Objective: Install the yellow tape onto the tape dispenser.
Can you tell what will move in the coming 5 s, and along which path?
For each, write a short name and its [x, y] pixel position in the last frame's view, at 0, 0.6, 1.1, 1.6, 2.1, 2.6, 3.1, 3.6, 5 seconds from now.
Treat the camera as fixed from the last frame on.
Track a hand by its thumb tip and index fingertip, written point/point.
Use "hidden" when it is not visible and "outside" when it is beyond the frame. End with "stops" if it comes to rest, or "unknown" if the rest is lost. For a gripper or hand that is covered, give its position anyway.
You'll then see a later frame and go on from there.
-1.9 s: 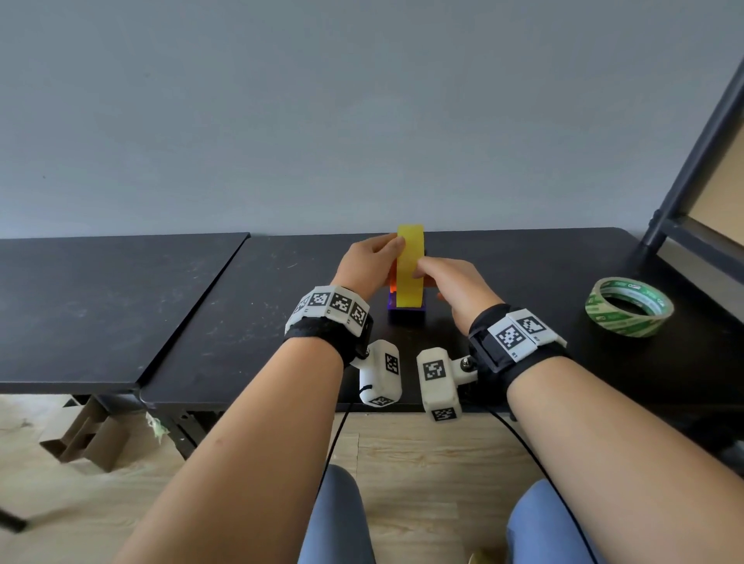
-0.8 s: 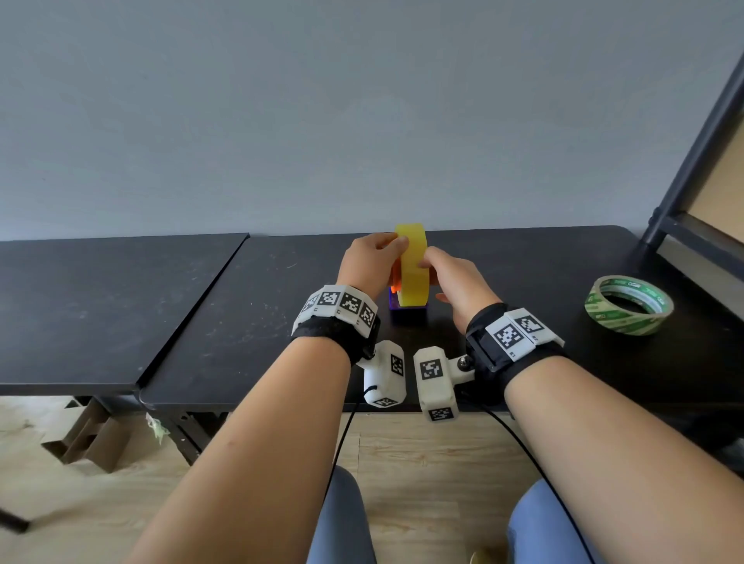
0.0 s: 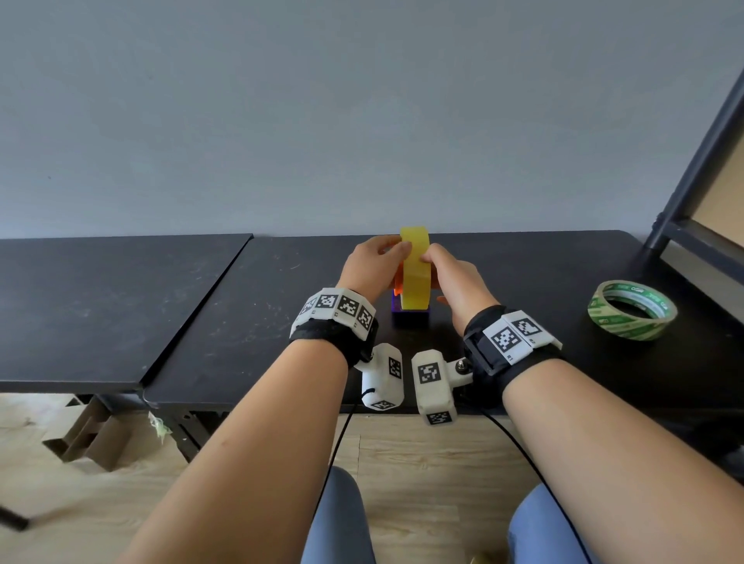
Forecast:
orange and blue tape dispenser: [400, 298] [401, 296] [400, 296] [399, 296] [401, 296] [412, 315] [412, 313] [402, 299] [401, 274]
left hand: [407, 241]/[403, 238] [412, 234]/[403, 237] [407, 237]/[399, 239] [408, 236]/[400, 237] [404, 230]/[398, 220] [420, 259]/[421, 257] [400, 262]/[410, 267] [406, 227]/[409, 231] [405, 275]/[414, 272]
right hand: [424, 256]/[416, 269] [428, 278]/[424, 275] [422, 264]/[419, 267] [429, 251]/[412, 263] [429, 292]/[409, 272] [431, 293]/[416, 282] [420, 291]/[408, 268] [422, 291]/[407, 270] [425, 241]/[420, 237]

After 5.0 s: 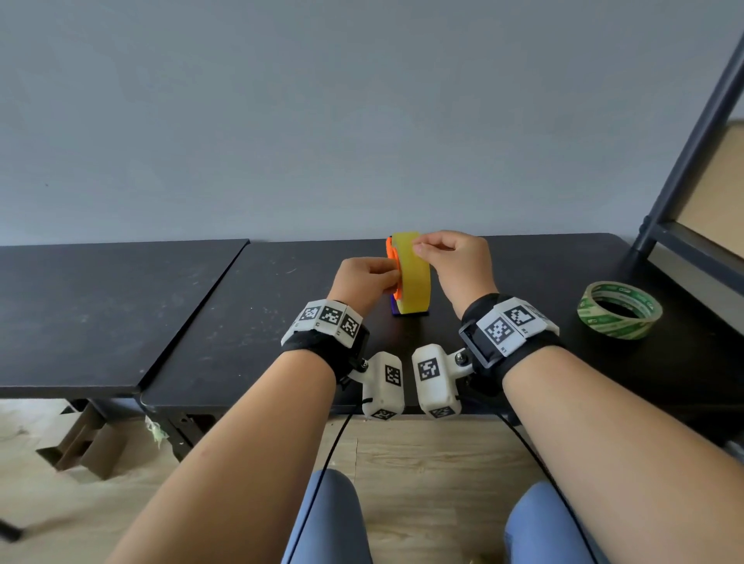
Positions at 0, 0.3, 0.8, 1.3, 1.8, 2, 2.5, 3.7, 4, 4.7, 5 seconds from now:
orange and blue tape dispenser: [395, 277] [395, 270] [392, 275] [404, 238] [409, 237] [412, 236] [422, 242] [430, 263] [434, 261] [432, 253] [434, 251]
left hand: [399, 278]/[408, 274] [402, 284]/[405, 276] [387, 255]/[393, 267] [399, 262]/[403, 266] [399, 277]/[407, 277] [433, 270]/[427, 275] [419, 263]/[418, 271] [411, 261]/[410, 269] [418, 259]/[412, 254] [430, 266]/[412, 237] [430, 267]/[415, 247]
right hand: [418, 245]/[413, 240] [421, 245]/[417, 243] [418, 250]/[413, 248] [422, 247]/[416, 244] [423, 239]/[418, 234] [425, 238]/[420, 234] [429, 236]/[422, 249] [458, 232]/[463, 220] [465, 235]/[464, 223] [449, 231]/[437, 227] [444, 239]/[430, 248]

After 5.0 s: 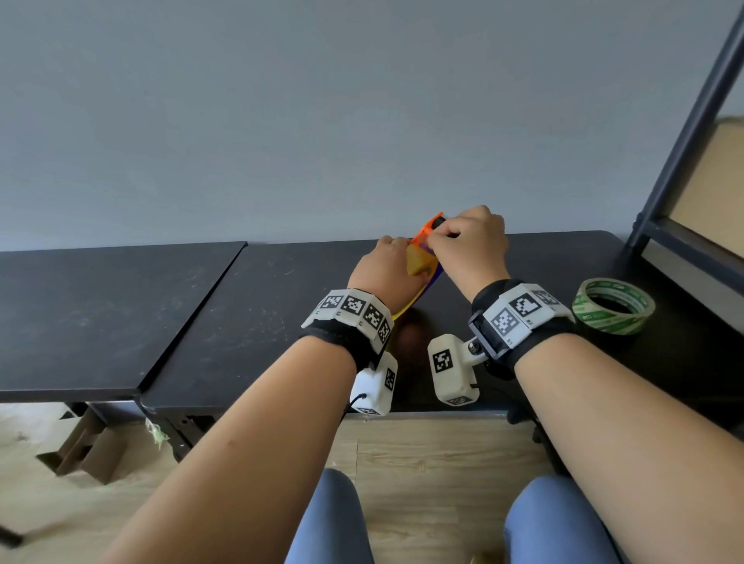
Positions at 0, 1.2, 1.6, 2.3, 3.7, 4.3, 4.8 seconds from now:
yellow tape roll: [416, 269] [424, 268] [422, 268] [410, 276] [393, 287] [388, 288] [397, 283]
orange and blue tape dispenser: [429, 250] [439, 253] [438, 254] [422, 256] [412, 261] [406, 260] [420, 274]
left hand: [426, 267]/[410, 246] [431, 272]/[418, 251] [432, 269]/[414, 248] [410, 271]/[393, 248] [406, 283]/[392, 247] [400, 284]/[385, 249] [409, 289]/[420, 250]
right hand: [439, 238]/[425, 247] [443, 240]/[454, 245] [449, 231]/[458, 237] [450, 215]/[459, 227] [437, 234]/[436, 225] [435, 237]/[426, 231] [416, 276]/[412, 281]

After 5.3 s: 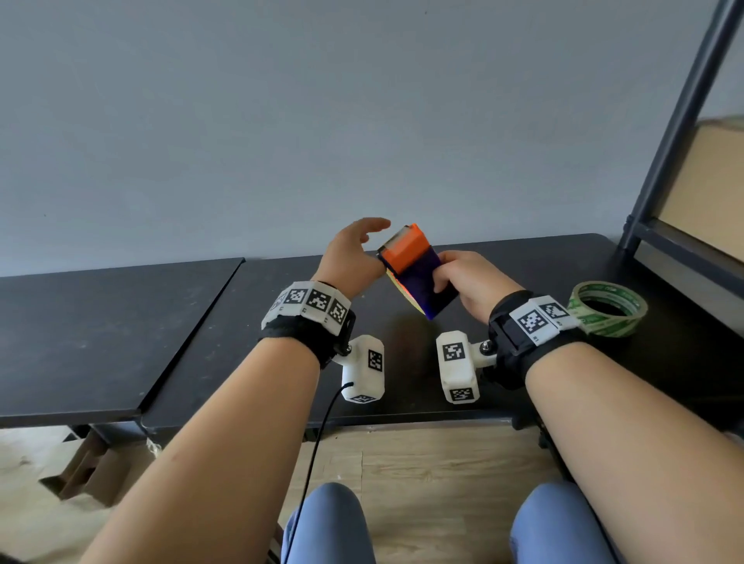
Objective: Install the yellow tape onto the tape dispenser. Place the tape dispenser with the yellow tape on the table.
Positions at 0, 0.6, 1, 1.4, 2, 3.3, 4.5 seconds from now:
yellow tape roll: [405, 292] [430, 306] [448, 316] [444, 316] [412, 270] [448, 286] [440, 281]
orange and blue tape dispenser: [416, 271] [414, 272] [406, 278] [401, 280] [390, 294] [391, 288] [387, 286]
green patterned tape roll: [607, 308] [607, 308] [607, 308] [607, 308] [607, 308] [607, 308] [484, 280]
left hand: [381, 261]/[388, 221] [372, 225]/[380, 229] [361, 254]/[378, 259] [358, 263]/[371, 269] [347, 309]/[365, 307] [431, 291]/[450, 294] [429, 283]/[430, 278]
right hand: [442, 292]/[430, 279] [418, 271]/[416, 273] [406, 275]/[415, 281] [395, 275]/[406, 282] [393, 301]/[403, 290] [522, 293]/[523, 275] [476, 294]/[463, 279]

